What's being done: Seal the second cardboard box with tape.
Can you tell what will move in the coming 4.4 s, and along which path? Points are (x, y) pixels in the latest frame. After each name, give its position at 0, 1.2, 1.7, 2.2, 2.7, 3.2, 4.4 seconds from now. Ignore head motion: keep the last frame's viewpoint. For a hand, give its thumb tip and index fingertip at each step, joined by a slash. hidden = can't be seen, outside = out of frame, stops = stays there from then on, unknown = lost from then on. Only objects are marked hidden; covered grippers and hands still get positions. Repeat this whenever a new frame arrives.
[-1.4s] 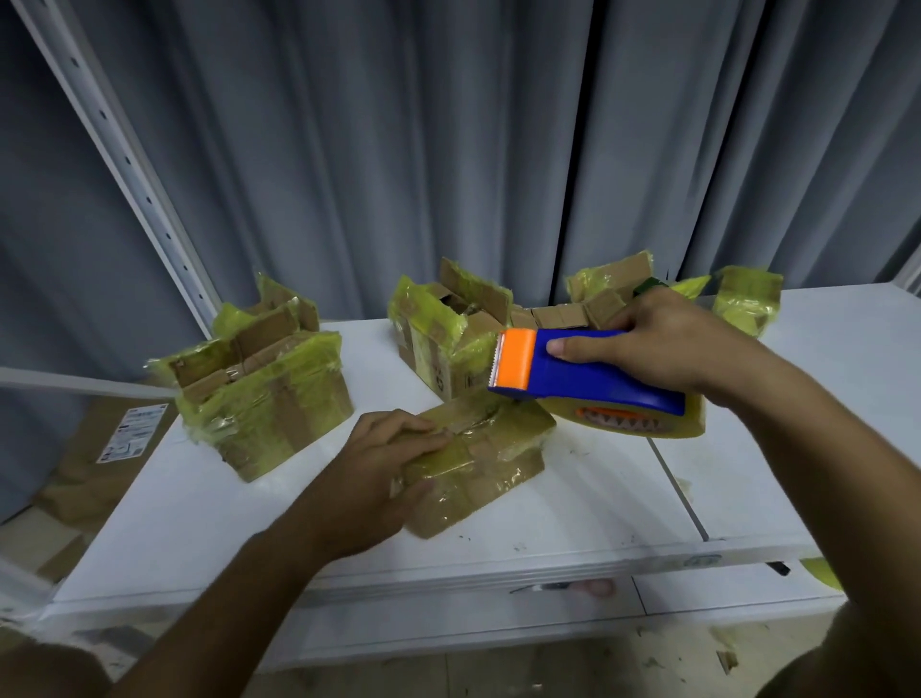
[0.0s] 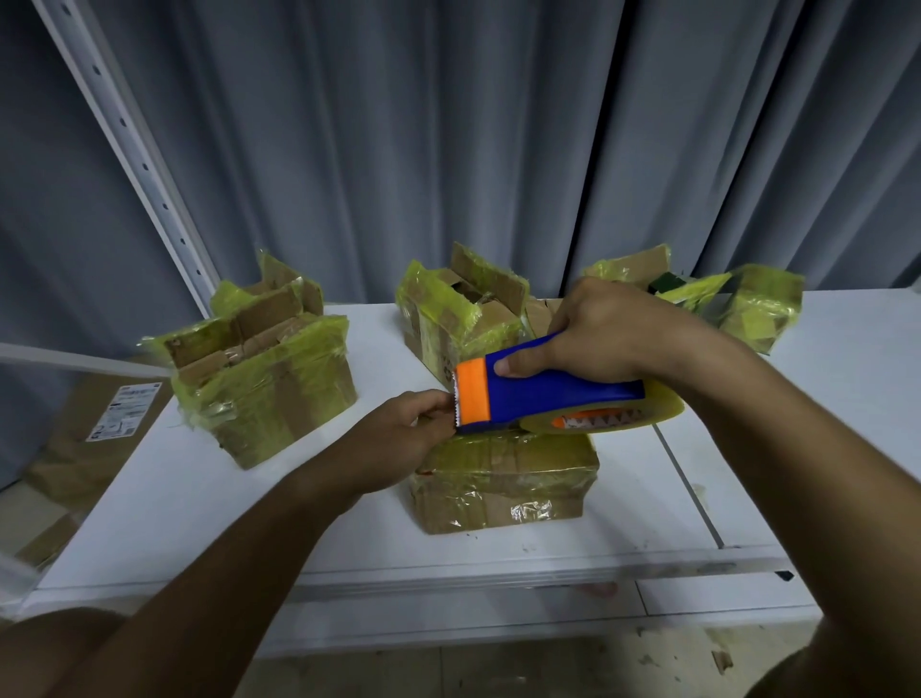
blue and orange tape dispenser: (564, 389) (566, 390) (564, 392) (542, 404) (520, 405) (517, 407) (546, 403)
small closed cardboard box with yellow tape: (501, 472) (501, 472) (501, 472) (501, 472) (501, 472) (501, 472) (523, 482)
left hand: (454, 409)/(472, 409) (443, 399)/(452, 409) (446, 406)/(461, 415) (423, 434)/(424, 445) (416, 429)/(397, 450) (420, 427)/(412, 417) (461, 444)/(461, 437)
right hand: (489, 359)/(552, 362) (497, 356)/(553, 369) (492, 361)/(546, 373) (467, 372)/(536, 379) (444, 378)/(518, 373) (459, 375)/(513, 395) (505, 345)/(545, 373)

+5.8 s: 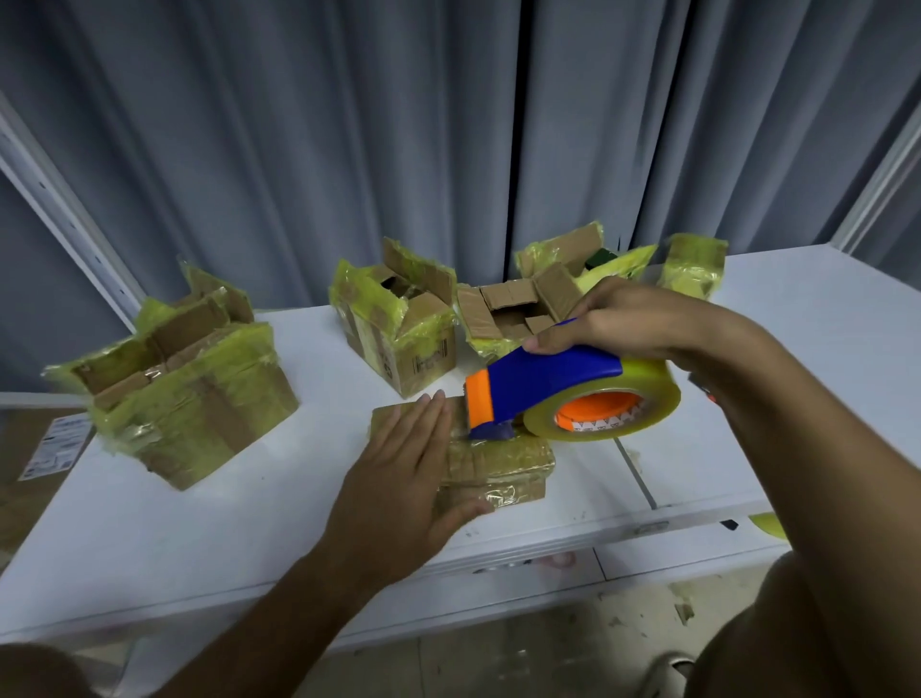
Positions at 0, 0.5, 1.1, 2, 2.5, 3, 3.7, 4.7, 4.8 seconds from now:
blue and orange tape dispenser: (571, 389) (570, 381) (557, 403) (576, 435) (564, 414) (568, 393) (568, 384) (507, 413) (500, 417)
small closed cardboard box with yellow tape: (460, 453) (399, 442) (384, 443) (390, 440) (383, 439) (379, 441) (383, 444) (382, 431) (382, 431)
left hand: (483, 493)/(448, 411) (392, 441)/(394, 397) (464, 468)/(435, 391) (466, 461)/(457, 397) (462, 483)/(460, 396) (446, 478)/(413, 381) (395, 477)/(384, 392) (384, 418)/(401, 412) (382, 425)/(400, 419)
right hand: (520, 328)/(554, 353) (544, 335)/(556, 356) (524, 351)/(537, 370) (515, 390)/(564, 401) (512, 387)/(562, 382) (514, 352)/(559, 354) (532, 332)/(559, 357) (494, 374)/(499, 400) (487, 383)/(496, 409)

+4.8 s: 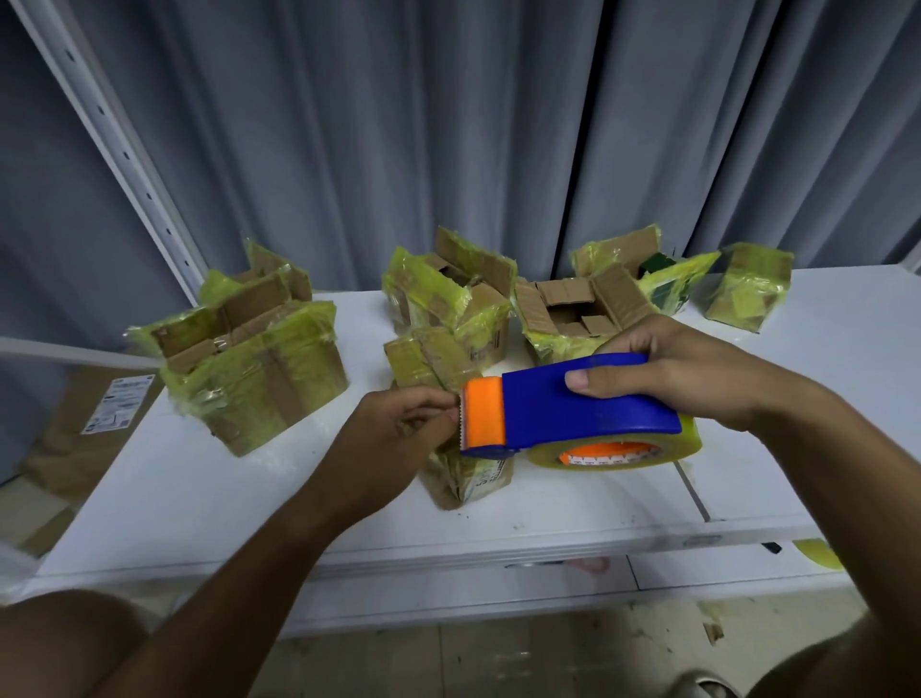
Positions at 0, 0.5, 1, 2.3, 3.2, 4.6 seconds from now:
blue and orange tape dispenser: (580, 412) (557, 406) (559, 404) (578, 400) (572, 407) (588, 416)
small closed cardboard box with yellow tape: (448, 417) (448, 417) (448, 417) (444, 411) (447, 407) (446, 395)
left hand: (449, 411)/(468, 406) (441, 418)/(457, 424) (431, 411)/(434, 434) (443, 430)/(407, 403) (450, 456)/(438, 420) (476, 423)/(489, 391)
right hand: (574, 376)/(571, 404) (564, 376)/(554, 393) (565, 372)/(554, 391) (570, 366)/(575, 385) (562, 382)/(574, 400) (529, 386)/(580, 381)

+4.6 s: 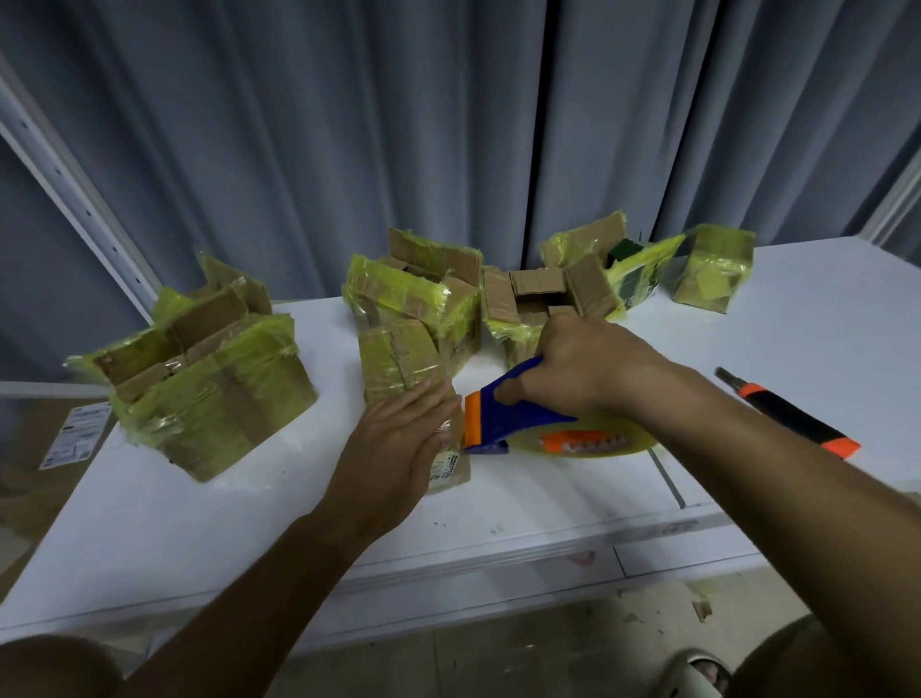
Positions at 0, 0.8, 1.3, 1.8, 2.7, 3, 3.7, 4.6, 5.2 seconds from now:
blue and orange tape dispenser: (554, 414) (557, 425) (585, 407) (516, 382) (587, 401) (593, 394) (584, 396) (522, 397) (507, 400)
small closed cardboard box with yellow tape: (412, 403) (415, 403) (425, 400) (390, 399) (418, 432) (413, 424) (413, 398) (402, 411) (402, 411)
left hand: (443, 429)/(456, 395) (436, 431)/(452, 394) (441, 436)/(462, 400) (441, 416)/(410, 391) (381, 454)/(428, 386) (391, 443)/(423, 399) (400, 441)/(405, 415) (406, 399)/(429, 394) (390, 403)/(401, 412)
right hand: (493, 388)/(543, 379) (494, 388)/(545, 384) (467, 404)/(478, 395) (482, 358)/(541, 367) (546, 365)/(593, 379) (550, 358)/(594, 369) (541, 344)/(572, 372) (499, 362)/(520, 391) (490, 370)/(504, 391)

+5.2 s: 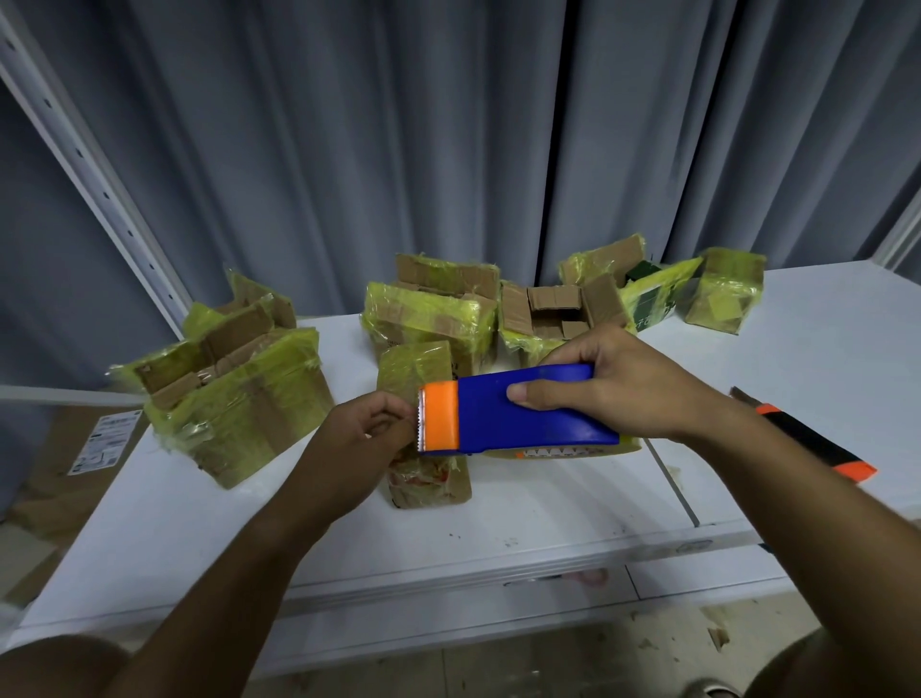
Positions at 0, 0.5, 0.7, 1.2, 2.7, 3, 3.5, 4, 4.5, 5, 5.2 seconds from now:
blue and orange tape dispenser: (525, 413) (504, 417) (503, 425) (515, 428) (541, 434) (574, 425) (573, 433) (578, 437) (564, 468) (549, 462) (519, 444)
left hand: (411, 415)/(422, 424) (384, 414)/(393, 428) (378, 424)/(383, 436) (356, 441)/(359, 442) (410, 457)/(417, 430) (407, 449)/(418, 430) (452, 458)/(458, 422) (450, 452)/(452, 432) (465, 487)/(472, 463) (444, 453)/(454, 443) (430, 442)/(440, 432)
right hand: (510, 384)/(523, 404) (496, 389)/(499, 406) (496, 398)/(515, 423) (502, 398)/(521, 421) (519, 409)/(542, 432) (555, 395)/(565, 412) (543, 403)/(562, 420) (564, 412)/(582, 436) (523, 447)/(575, 446) (509, 418)/(559, 424) (490, 418)/(539, 417)

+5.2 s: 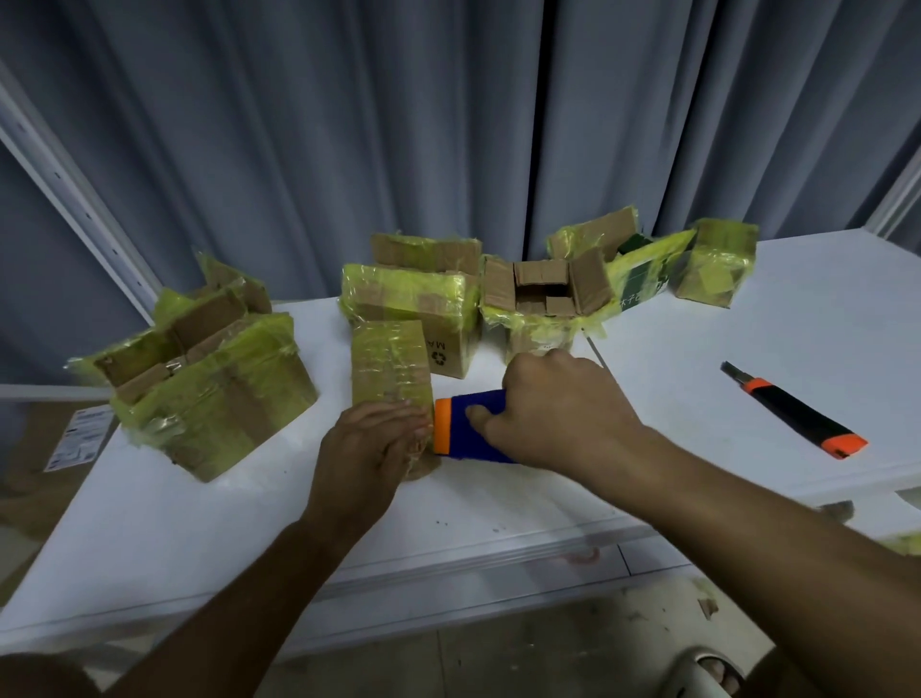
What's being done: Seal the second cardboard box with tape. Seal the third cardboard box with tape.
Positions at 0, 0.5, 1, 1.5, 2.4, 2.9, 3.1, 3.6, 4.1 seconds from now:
blue and orange tape dispenser: (504, 429) (518, 438) (506, 422) (506, 416) (639, 377) (914, 304) outside outside outside
small closed cardboard box with yellow tape: (393, 397) (387, 395) (398, 408) (393, 401) (518, 348) (814, 250) (857, 251) (840, 251) (806, 255)
left hand: (412, 429)/(423, 418) (420, 430)/(421, 426) (426, 434)/(433, 423) (447, 441)/(396, 378) (571, 396)/(550, 295) (865, 304)/(874, 227) (914, 298)/(912, 230) (875, 278)/(883, 225) (853, 275)/(841, 218)
right hand: (473, 402)/(524, 401) (479, 394)/(529, 398) (476, 397)/(533, 407) (477, 388)/(531, 404) (606, 340)/(666, 371) (883, 264)/outside outside outside outside

